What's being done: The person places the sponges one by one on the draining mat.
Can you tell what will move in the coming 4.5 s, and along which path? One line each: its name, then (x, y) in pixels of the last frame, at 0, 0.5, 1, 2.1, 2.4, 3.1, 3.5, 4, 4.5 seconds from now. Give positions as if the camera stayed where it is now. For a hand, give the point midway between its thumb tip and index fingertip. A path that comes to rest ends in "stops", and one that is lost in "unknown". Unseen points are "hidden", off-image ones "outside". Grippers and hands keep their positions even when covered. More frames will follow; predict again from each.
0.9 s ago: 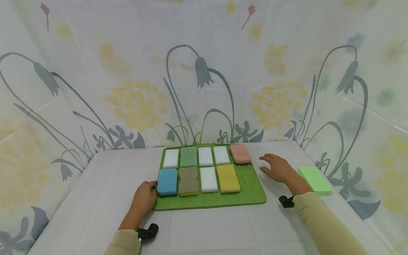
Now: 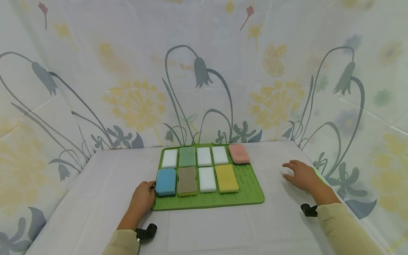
light green sponge: (312, 180) (312, 180) (311, 179) (294, 174) (286, 173) (270, 174) (259, 174) (250, 175) (246, 176)
right hand: (284, 171) (295, 177) (301, 180) (286, 177) (279, 176) (265, 177) (256, 177) (247, 177) (242, 177)

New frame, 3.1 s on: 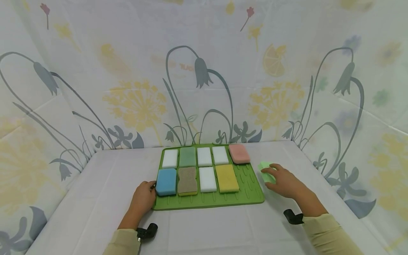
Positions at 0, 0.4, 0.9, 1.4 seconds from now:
light green sponge: (270, 174) (259, 174) (250, 174) (246, 176)
right hand: (265, 177) (256, 177) (247, 177) (243, 177)

